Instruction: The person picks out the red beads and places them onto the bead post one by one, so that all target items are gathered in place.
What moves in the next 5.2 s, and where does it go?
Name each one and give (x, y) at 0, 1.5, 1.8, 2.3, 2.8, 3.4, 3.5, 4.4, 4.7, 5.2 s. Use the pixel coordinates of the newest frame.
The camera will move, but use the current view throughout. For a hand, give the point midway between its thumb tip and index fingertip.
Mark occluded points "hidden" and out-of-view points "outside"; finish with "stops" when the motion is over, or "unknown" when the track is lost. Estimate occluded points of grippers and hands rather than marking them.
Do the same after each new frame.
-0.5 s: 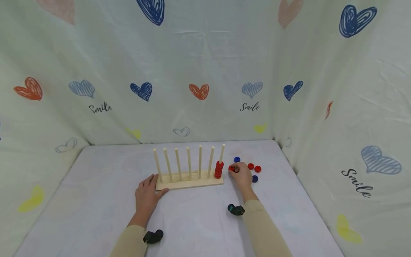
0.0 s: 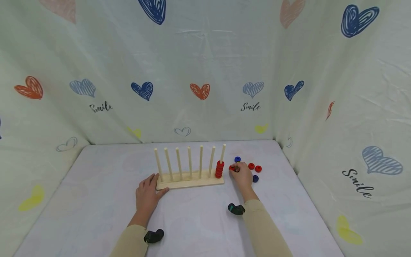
red bead: (231, 168) (230, 167) (231, 165) (232, 163) (231, 161) (232, 156) (232, 154) (231, 148) (230, 146) (229, 144)
right hand: (229, 170) (227, 169) (228, 166) (229, 164) (229, 162) (230, 156) (230, 155) (228, 148) (228, 147) (226, 144)

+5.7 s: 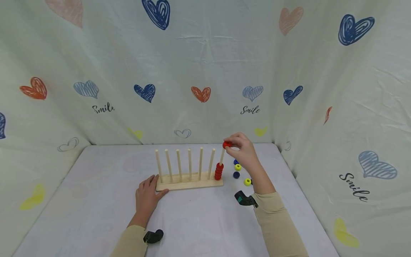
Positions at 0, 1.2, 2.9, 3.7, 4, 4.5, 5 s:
red bead: (227, 145) (224, 145) (224, 150) (220, 162) stops
right hand: (223, 145) (220, 146) (220, 149) (224, 151) (226, 153) (230, 155) (235, 157)

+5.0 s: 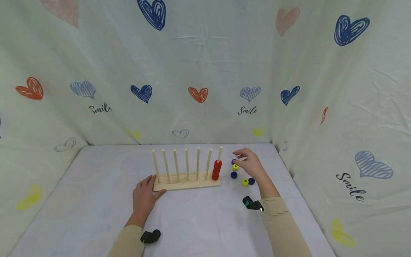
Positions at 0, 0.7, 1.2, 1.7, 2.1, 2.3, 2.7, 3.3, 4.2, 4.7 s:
right hand: (232, 158) (238, 163) (242, 166) (245, 170) stops

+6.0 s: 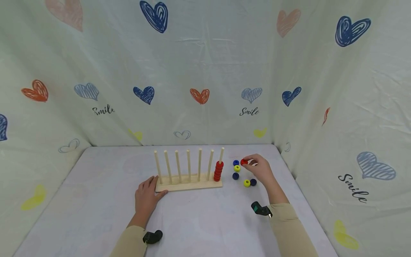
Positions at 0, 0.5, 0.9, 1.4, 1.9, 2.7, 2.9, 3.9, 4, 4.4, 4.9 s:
red bead: (244, 162) (240, 158) (237, 154) (232, 151) (228, 148) (224, 147) (224, 147) (220, 161) stops
right hand: (243, 163) (238, 159) (235, 155) (230, 151) (226, 148) (221, 148) (221, 149) (228, 152) (230, 154) (235, 158) (241, 163)

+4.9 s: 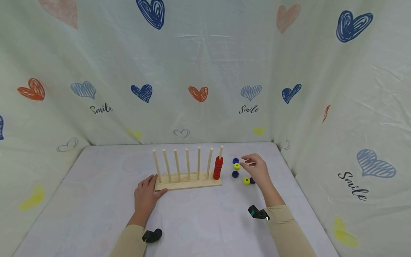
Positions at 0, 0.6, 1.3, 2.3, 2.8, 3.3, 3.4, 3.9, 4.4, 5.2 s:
red bead: (256, 170) (256, 170) (256, 170) (256, 170) (256, 170) (256, 169) (255, 168) (250, 166) (246, 162) (237, 155)
right hand: (240, 162) (247, 167) (252, 171) (254, 173) (254, 173) (254, 171) (253, 170) (249, 168) (244, 163) (236, 156)

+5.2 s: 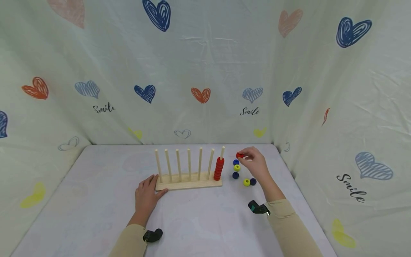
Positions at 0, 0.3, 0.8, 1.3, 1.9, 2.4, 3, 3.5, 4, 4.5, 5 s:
red bead: (240, 156) (238, 153) (233, 150) (230, 147) (228, 146) (226, 146) (225, 146) (224, 147) (224, 149) (223, 150) (221, 156)
right hand: (237, 157) (235, 155) (230, 151) (227, 148) (226, 147) (224, 147) stops

